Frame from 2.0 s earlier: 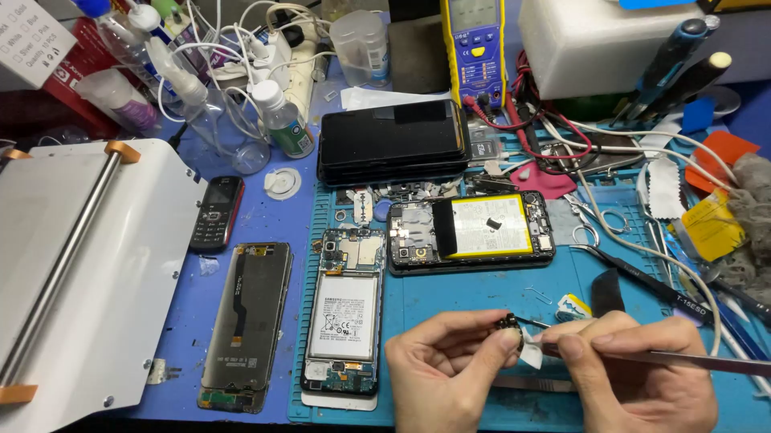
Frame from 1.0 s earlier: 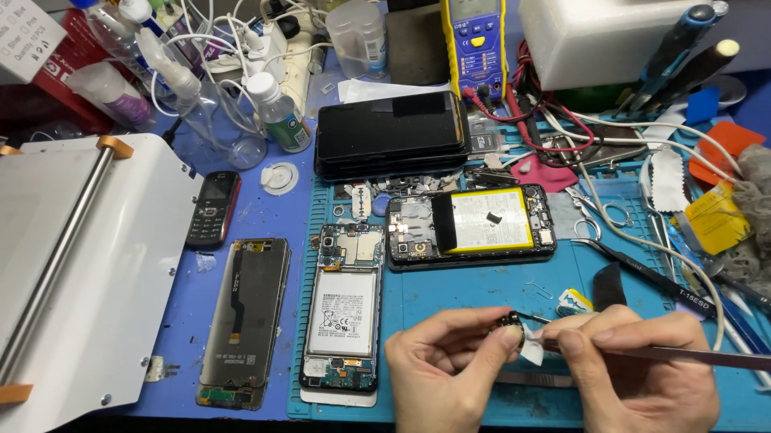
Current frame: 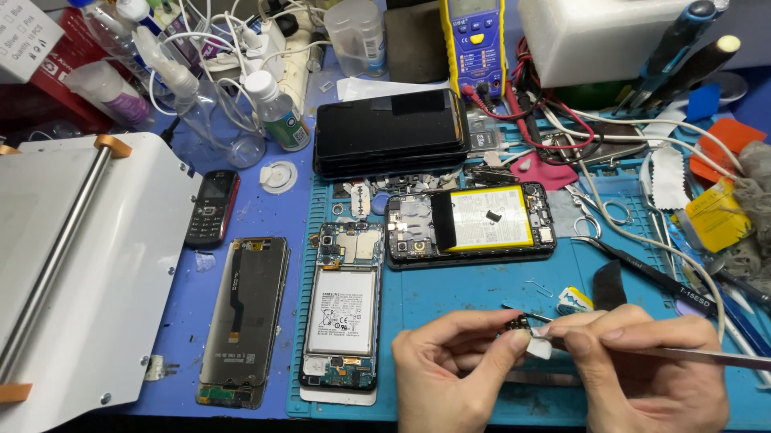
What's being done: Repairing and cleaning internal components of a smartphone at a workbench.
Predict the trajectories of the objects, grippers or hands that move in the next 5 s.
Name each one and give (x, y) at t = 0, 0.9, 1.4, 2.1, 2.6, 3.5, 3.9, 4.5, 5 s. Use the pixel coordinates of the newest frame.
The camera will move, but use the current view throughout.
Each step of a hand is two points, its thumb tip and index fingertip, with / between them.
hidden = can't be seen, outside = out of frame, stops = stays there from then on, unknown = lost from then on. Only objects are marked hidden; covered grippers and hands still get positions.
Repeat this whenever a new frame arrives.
small black circuit board: (518, 325) (512, 322) (512, 323) (512, 322) (511, 323) (510, 326) (511, 323) (495, 313) (493, 316)
small white cleaning wipe: (540, 344) (535, 347) (534, 347) (534, 348) (535, 350) (534, 351) (535, 348) (515, 332) (516, 338)
straight silver tweezers: (665, 352) (662, 349) (661, 350) (661, 355) (661, 355) (658, 356) (655, 348) (684, 380) (619, 422)
left hand: (519, 342)/(516, 323) (515, 341)/(509, 316) (516, 342)/(510, 319) (516, 343)/(509, 319) (516, 343)/(507, 319) (516, 347)/(507, 323) (516, 343)/(509, 320) (498, 333)/(489, 307) (496, 335)/(487, 310)
right hand: (571, 337)/(628, 333) (566, 337)/(615, 332) (564, 336)/(617, 330) (567, 340)/(618, 339) (567, 339)/(618, 337) (567, 342)/(616, 339) (566, 340)/(618, 333) (622, 355)/(607, 361) (520, 356)/(540, 331)

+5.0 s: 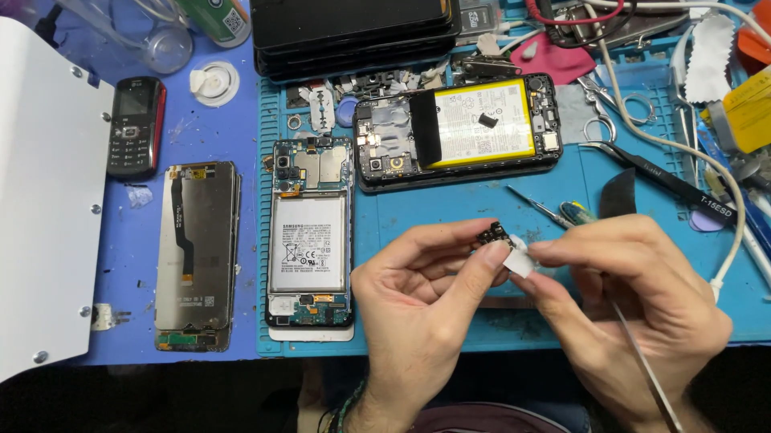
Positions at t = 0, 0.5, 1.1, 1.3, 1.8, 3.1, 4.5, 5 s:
small black circuit board: (494, 237) (505, 247) (497, 252) (498, 253) (513, 259) (519, 263) (518, 257) (518, 255)
small white cleaning wipe: (519, 259) (557, 231) (568, 262) (546, 270) (566, 273) (575, 281) stops
straight silver tweezers: (638, 355) (692, 339) (648, 365) (626, 357) hidden hidden (622, 350) (622, 348)
left hand: (497, 262)/(485, 229) (498, 266)/(490, 232) (489, 264)/(487, 218) (486, 264)/(490, 221) (493, 267)/(488, 226) (501, 268)/(498, 223) stops
right hand: (521, 278)/(550, 251) (583, 253)/(601, 239) (578, 290)/(566, 278) (543, 297)/(558, 265) (543, 309)/(554, 280) (547, 316)/(568, 291) (542, 313)/(562, 289) (541, 309)/(566, 285)

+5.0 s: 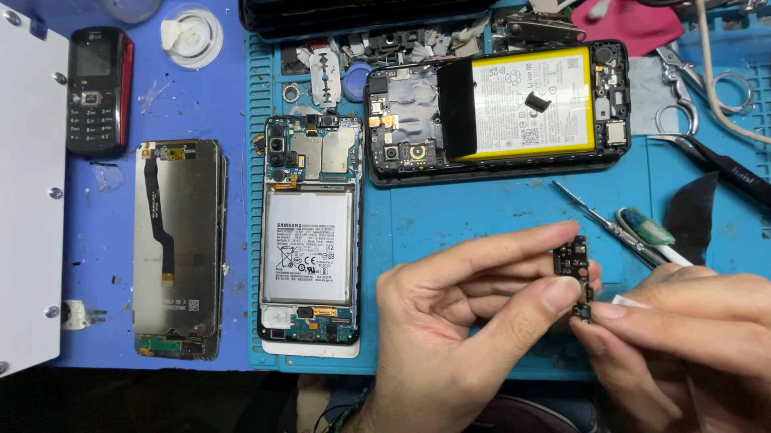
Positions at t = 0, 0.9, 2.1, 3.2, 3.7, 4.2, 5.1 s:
small black circuit board: (573, 275) (568, 273) (556, 280) (554, 278) (552, 273) (560, 272) (541, 266)
small white cleaning wipe: (629, 302) (636, 295) (629, 298) (631, 287) (631, 277) (640, 272) (621, 272)
straight silver tweezers: (692, 399) (692, 394) (683, 398) (678, 382) (676, 378) (687, 376) (697, 364)
left hand: (562, 304)/(563, 236) (558, 302)/(542, 248) (536, 283)/(542, 242) (530, 297)/(551, 238) (532, 299)/(546, 236) (554, 315)/(567, 241) (533, 288)/(543, 205)
right hand: (584, 327)/(627, 311) (591, 318)/(642, 297) (578, 320)/(611, 299) (584, 305)/(621, 289) (582, 291)/(628, 279) (590, 299)/(637, 282) (593, 303)/(736, 270)

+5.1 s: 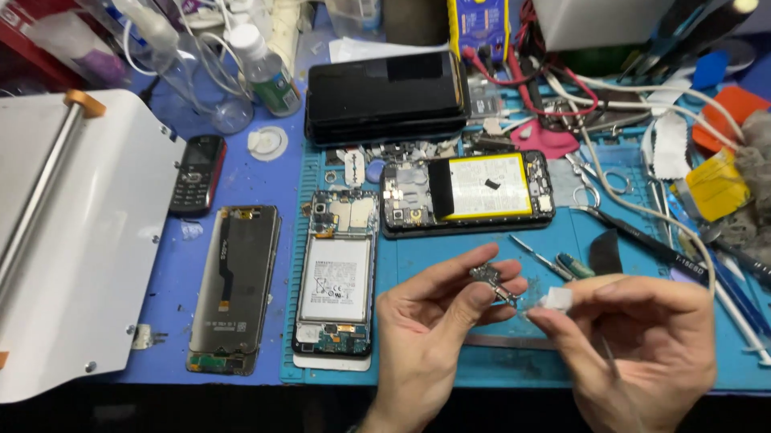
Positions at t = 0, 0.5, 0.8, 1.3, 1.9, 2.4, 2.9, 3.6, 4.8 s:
small black circuit board: (494, 283) (508, 297) (507, 301) (517, 312) (520, 314) (523, 310) (526, 310) (524, 320) (527, 316)
small white cleaning wipe: (555, 300) (569, 300) (574, 314) (572, 328) (571, 329) (562, 332) (544, 327) stops
straight silver tweezers: (611, 361) (623, 374) (623, 372) (617, 371) (616, 372) (603, 363) (589, 353) (587, 353) (585, 361)
left hand: (488, 293)/(494, 249) (502, 310)/(514, 264) (503, 315)/(512, 269) (509, 328)/(518, 282) (512, 331)/(518, 282) (524, 333)/(526, 288) (523, 333)/(529, 302) (523, 328)/(531, 297) (520, 328)/(531, 295)
right hand: (542, 324)/(619, 293) (570, 322)/(601, 311) (577, 333)/(629, 299) (572, 334)/(592, 328) (588, 330)/(589, 328) (584, 325)/(583, 335) (554, 333)/(587, 305) (544, 309)/(561, 303) (547, 308)/(559, 307)

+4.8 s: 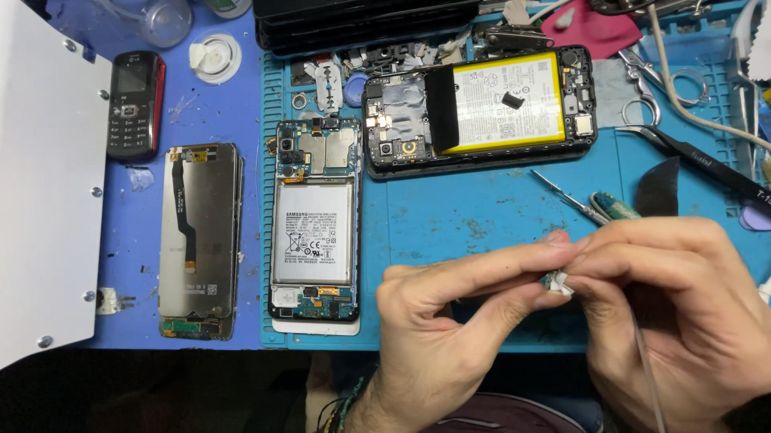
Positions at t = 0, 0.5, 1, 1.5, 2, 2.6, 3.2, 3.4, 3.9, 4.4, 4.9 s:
small black circuit board: (549, 280) (481, 229) (465, 214) (491, 232) (445, 242) (474, 238) (504, 234) stops
small white cleaning wipe: (560, 284) (649, 260) (717, 177) hidden hidden hidden hidden hidden hidden hidden hidden
straight silver tweezers: (647, 367) (735, 380) (751, 290) (763, 223) (735, 225) stops
metal scalpel: hidden (539, 307) (539, 307) (539, 307) (517, 293) (701, 221) (720, 232) (726, 235) (740, 244) stops
small black rubber piece: (512, 101) (512, 101) (512, 101) (512, 101) (512, 101) (512, 101) (512, 166) (512, 187) (512, 238) (512, 254) (522, 268)
left hand: (539, 293)/(558, 253) (488, 256)/(468, 203) (454, 260)/(434, 199) (485, 277)/(463, 219) (461, 282)/(436, 224) (497, 274)/(519, 233) (491, 281)/(496, 228) (485, 281)/(494, 231) (500, 273)/(495, 261) (494, 286)/(492, 279) (506, 298)/(505, 283)
right hand: (573, 263)/(590, 262) (653, 243)/(680, 243) (716, 203)/(735, 189) (698, 228)/(748, 164) (569, 331)/(542, 281) (769, 222)/outside (510, 91)/(526, 84) (510, 95)/(524, 89) (527, 251)/(516, 245) (523, 288)/(526, 258) (535, 285)/(531, 269)

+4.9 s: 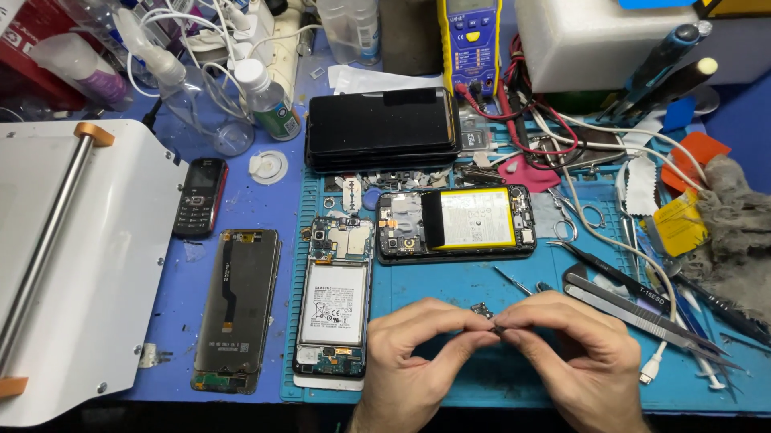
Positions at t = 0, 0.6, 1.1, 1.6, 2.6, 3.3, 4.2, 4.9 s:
left hand: (488, 341)/(487, 330) (476, 325)/(476, 314) (479, 321)/(480, 313) (501, 321)/(501, 308) (476, 308)/(475, 293) (468, 300)/(468, 288) (478, 316)/(481, 283) (476, 323)/(478, 293)
right hand: (507, 339)/(503, 326) (513, 328)/(509, 317) (510, 327)/(509, 319) (507, 331)/(511, 321) (515, 321)/(515, 314) (581, 286)/(592, 268) (564, 293)/(563, 279) (486, 266)/(476, 179)

